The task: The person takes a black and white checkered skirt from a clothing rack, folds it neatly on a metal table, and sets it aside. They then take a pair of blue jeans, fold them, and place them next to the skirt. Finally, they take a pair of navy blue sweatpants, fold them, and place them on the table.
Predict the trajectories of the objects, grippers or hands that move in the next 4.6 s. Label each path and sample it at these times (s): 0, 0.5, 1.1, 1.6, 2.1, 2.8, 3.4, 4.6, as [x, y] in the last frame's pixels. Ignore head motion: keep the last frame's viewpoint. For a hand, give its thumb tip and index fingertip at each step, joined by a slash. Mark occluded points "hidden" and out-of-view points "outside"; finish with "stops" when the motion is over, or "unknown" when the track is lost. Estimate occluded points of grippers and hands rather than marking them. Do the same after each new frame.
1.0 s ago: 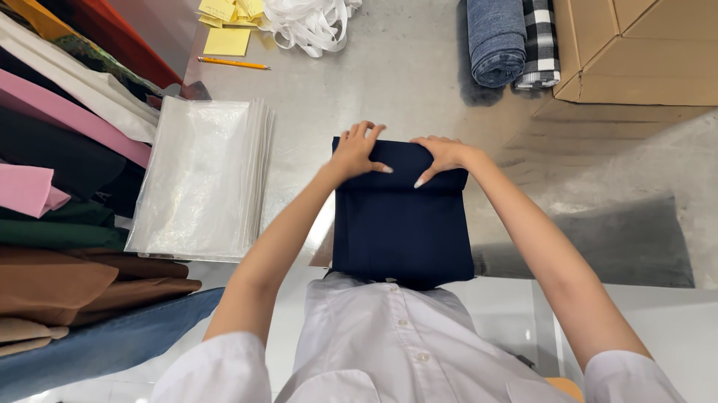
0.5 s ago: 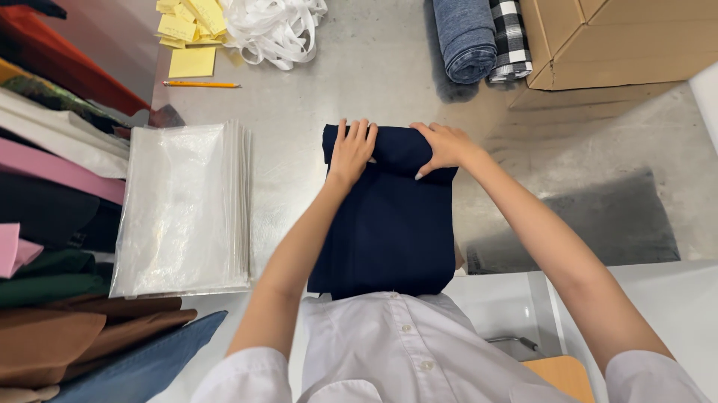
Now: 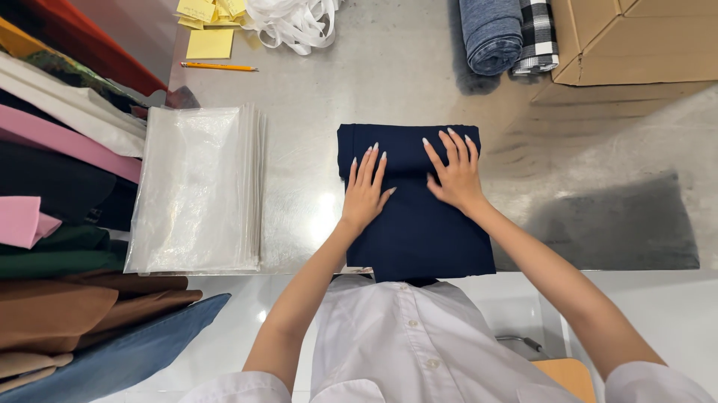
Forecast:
navy blue sweatpants: [413, 199] [422, 196] [408, 181] [411, 167] [399, 165] [392, 160] [410, 157] [389, 149]
left hand: [393, 186]/[386, 154] [398, 192]/[391, 159] [389, 144]/[402, 122] [379, 176]/[386, 149] [379, 146]/[370, 137] [387, 170]/[378, 151] [371, 156]/[360, 142] [348, 132]/[343, 125]
right hand: [432, 171]/[423, 141] [421, 166]/[417, 125] [436, 182]/[439, 133] [424, 186]/[433, 147] [419, 167]/[430, 152] [401, 172]/[422, 128] [417, 149]/[438, 107] [379, 169]/[368, 154]

